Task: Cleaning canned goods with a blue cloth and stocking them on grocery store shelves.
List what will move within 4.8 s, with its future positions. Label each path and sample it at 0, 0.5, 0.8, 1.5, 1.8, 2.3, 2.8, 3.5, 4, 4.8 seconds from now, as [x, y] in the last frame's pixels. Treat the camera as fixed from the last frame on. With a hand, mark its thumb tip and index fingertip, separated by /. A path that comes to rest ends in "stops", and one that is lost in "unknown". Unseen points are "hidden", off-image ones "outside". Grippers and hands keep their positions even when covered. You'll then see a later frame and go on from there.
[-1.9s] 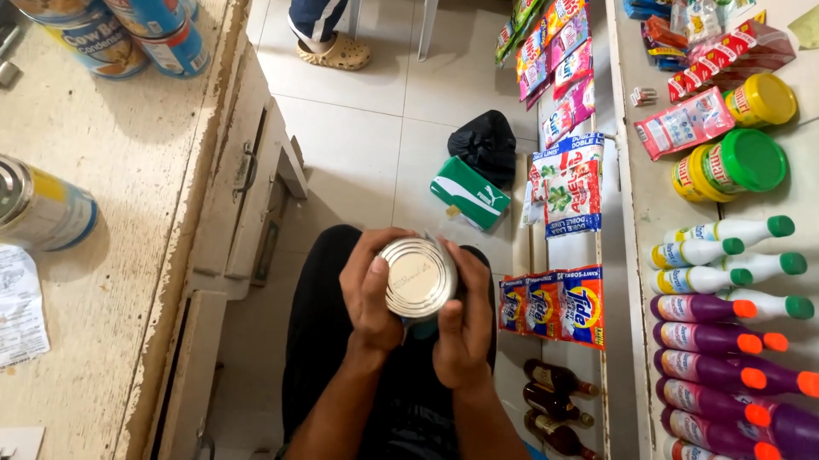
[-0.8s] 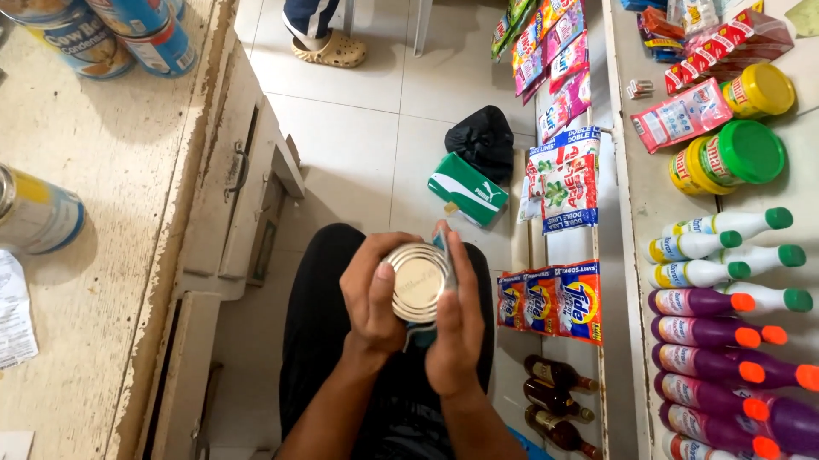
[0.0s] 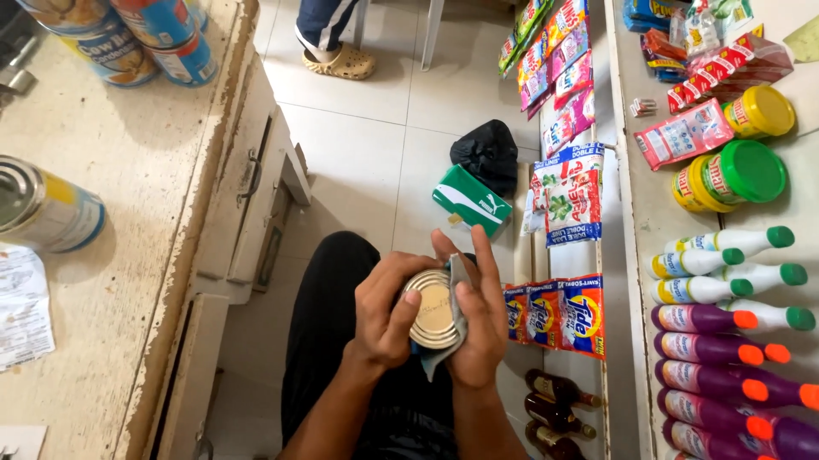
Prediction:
red Alpine milk can: [433, 309] [415, 293] [424, 342] [427, 294] [432, 325] [430, 315] [430, 321] [421, 315] [405, 297] [407, 305]
blue and gray cloth: [454, 313] [443, 296] [449, 311] [452, 307] [455, 310] [442, 272] [438, 285] [434, 291] [434, 306] [427, 321]
left hand: [419, 297]/[437, 267] [396, 278]/[415, 253] [409, 310]/[439, 305] [408, 283]/[425, 250] [417, 299]/[440, 285] [407, 283]/[439, 267] [408, 290]/[438, 283] [393, 284]/[422, 264] [358, 276]/[406, 253] [354, 280]/[414, 263]
right hand: [461, 294]/[473, 230] [440, 290]/[459, 230] [424, 313]/[453, 209] [441, 312]/[471, 251] [442, 302]/[473, 227] [420, 308]/[481, 211] [410, 302]/[471, 212] [407, 319]/[460, 223] [459, 371]/[454, 267] [433, 352]/[444, 291]

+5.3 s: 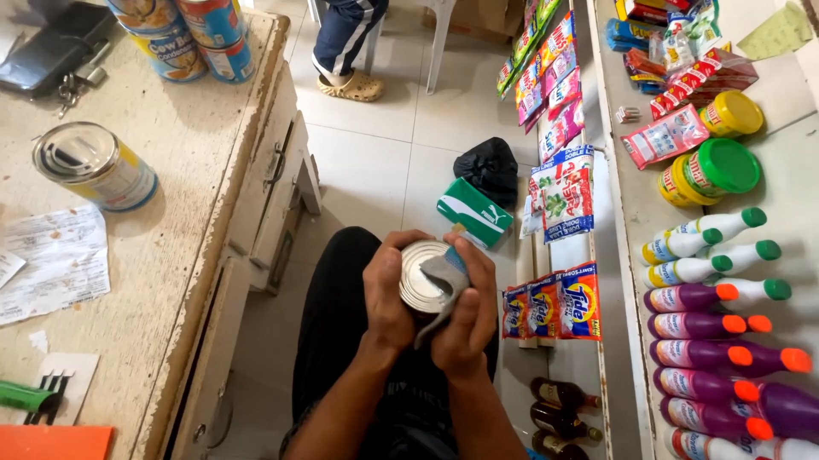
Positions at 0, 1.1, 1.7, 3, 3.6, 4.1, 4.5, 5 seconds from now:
red Alpine milk can: [429, 277] [430, 285] [415, 285] [408, 231] [412, 224] [474, 249] [546, 272] [530, 234]
blue and gray cloth: [447, 281] [448, 276] [432, 279] [439, 282] [447, 233] [492, 283] [506, 335] [479, 310]
left hand: [387, 252]/[435, 243] [392, 266]/[425, 243] [381, 255]/[424, 247] [367, 214]/[402, 190] [377, 208]/[409, 195] [436, 219]/[476, 216] [517, 234]/[548, 242] [504, 196]/[518, 208]
right hand: [474, 293]/[456, 238] [478, 305]/[461, 250] [453, 322]/[434, 243] [468, 247]/[440, 241] [436, 257]/[451, 220] [513, 273]/[490, 256] [532, 298]/[510, 281] [518, 278]/[505, 257]

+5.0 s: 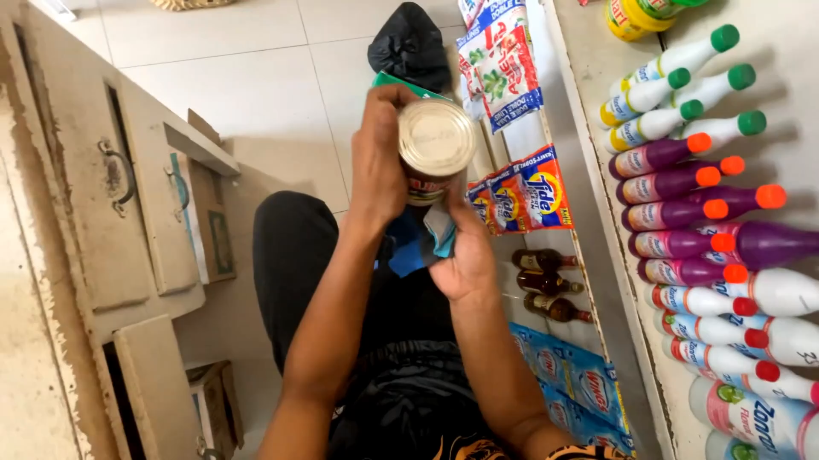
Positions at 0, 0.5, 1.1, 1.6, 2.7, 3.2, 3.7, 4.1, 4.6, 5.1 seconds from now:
red Alpine milk can: [434, 148] [487, 111] outside outside outside outside outside outside hidden hidden
blue and gray cloth: [420, 240] [460, 225] [544, 230] [534, 223] [523, 211] [527, 202] [531, 194] [468, 141] [275, 238] [275, 220]
left hand: [380, 110]/[416, 106] [510, 175]/[448, 73] outside outside outside outside outside [423, 75]/outside [107, 268]/[23, 272] [118, 238]/[46, 223]
right hand: [451, 189]/[430, 165] [513, 180]/[497, 156] [557, 237]/[550, 220] [544, 242]/[535, 231] [530, 225]/[523, 212] unknown

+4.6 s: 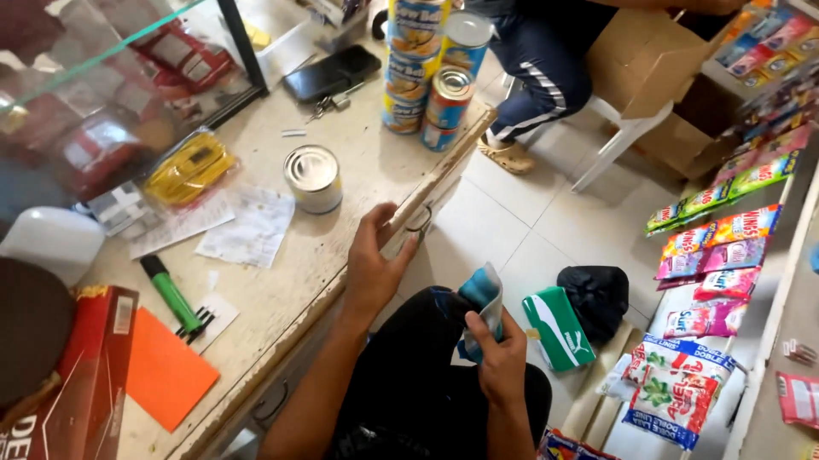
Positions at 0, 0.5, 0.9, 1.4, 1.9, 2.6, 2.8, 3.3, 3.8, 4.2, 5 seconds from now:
blue and gray cloth: [473, 310] [491, 304] [484, 307] [500, 316] [508, 312] [510, 301] [512, 297] [566, 282] [624, 317] [620, 356] [613, 360]
yellow, white and blue can: [314, 179] [314, 179] [314, 179] [349, 181] [386, 161] [401, 157] stops
Cow Bell condensed milk can: [418, 22] [418, 22] [418, 22] [418, 22] [418, 22] [437, 11] [444, 9] [506, 34] [602, 321] [602, 335] [599, 333]
left hand: [415, 240]/[391, 205] [449, 240]/[433, 204] [367, 208]/[279, 179] [377, 196]/[319, 165] [412, 174]/[362, 133] [461, 54]/outside [461, 46]/outside [509, 85]/[476, 3] [597, 361]/[610, 279] [594, 377]/[608, 297] [592, 373]/[606, 300]
right hand: [472, 318]/[470, 308] [505, 308]/[497, 292] [504, 309]/[491, 284] [524, 311]/[506, 292] [530, 309]/[515, 292] [530, 303]/[518, 288] [535, 299]/[523, 283] [618, 291]/[587, 264] [643, 327]/[618, 292] [637, 345]/[633, 294] [637, 345]/[631, 318]

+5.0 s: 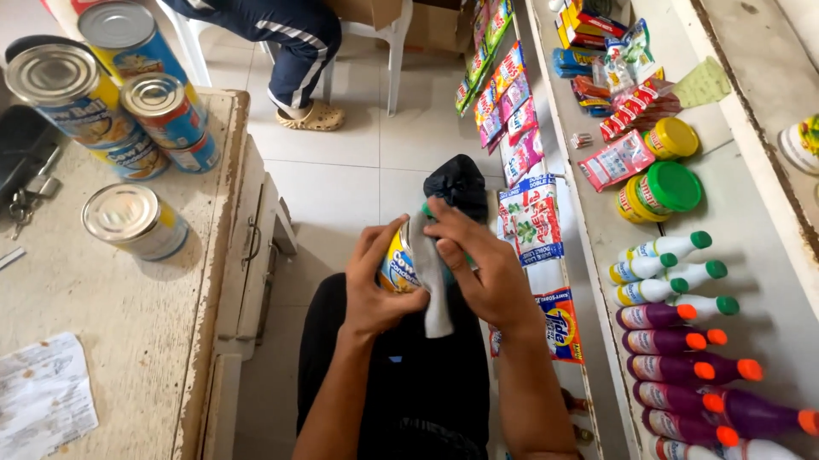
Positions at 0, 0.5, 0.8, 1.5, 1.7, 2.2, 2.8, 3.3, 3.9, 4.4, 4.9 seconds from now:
blue and gray cloth: [433, 271] [434, 258] [435, 250] [439, 222] [419, 203] [443, 223] [459, 225] [414, 287] [406, 276] [424, 255] [402, 243]
Cow Bell condensed milk can: [406, 261] [411, 249] [406, 231] [420, 248] [413, 243] [416, 225] [432, 224] [403, 234] [384, 224] [398, 255] [382, 226]
left hand: [439, 285]/[407, 220] [447, 273]/[413, 210] [434, 252]/[395, 195] [453, 277]/[418, 213] [447, 260]/[408, 205] [416, 230]/[403, 200] [448, 235]/[425, 195] [431, 256]/[384, 203] [420, 245]/[366, 202] [428, 283]/[404, 220] [404, 230]/[394, 204]
right hand: [437, 246]/[422, 226] [433, 248]/[432, 210] [458, 254]/[442, 206] [447, 262]/[431, 196] [441, 270]/[418, 213] [459, 277]/[454, 205] [490, 244]/[475, 190] [465, 260]/[425, 238] [457, 289]/[425, 242] [454, 281]/[430, 222] [432, 278]/[419, 208]

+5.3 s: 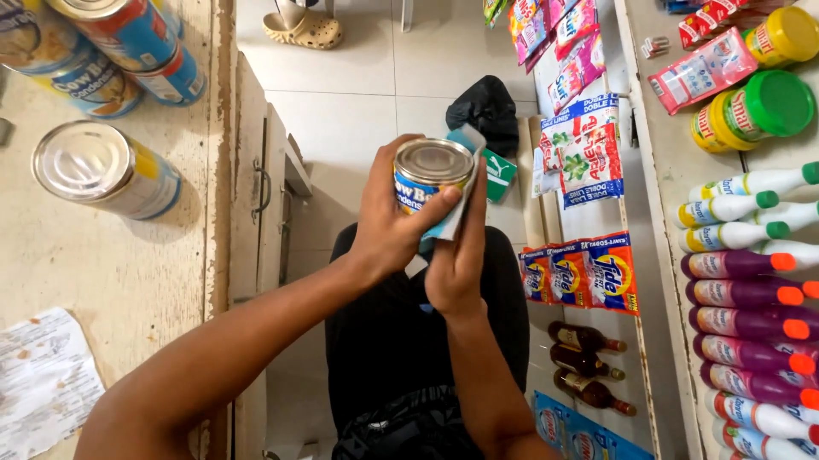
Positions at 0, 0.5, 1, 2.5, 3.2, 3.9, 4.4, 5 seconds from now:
blue and gray cloth: [461, 185] [459, 208] [439, 250] [432, 276] [444, 277] [440, 265] [451, 269] [494, 211]
Cow Bell condensed milk can: [431, 179] [432, 174] [445, 184] [449, 174] [464, 191] [453, 174] [466, 185] [446, 177]
left hand: [463, 192]/[424, 133] [464, 191]/[418, 128] [469, 200]/[435, 142] [481, 208]/[427, 123] [489, 240]/[449, 143] [481, 210]/[439, 131] [490, 227]/[448, 140] [473, 195]/[432, 133]
right hand: [445, 211]/[472, 159] [441, 213]/[460, 168] [447, 216]/[481, 167] [485, 219]/[449, 200] [501, 225]/[469, 204] [495, 219]/[465, 201] [503, 217]/[470, 198] [529, 222]/[505, 184]

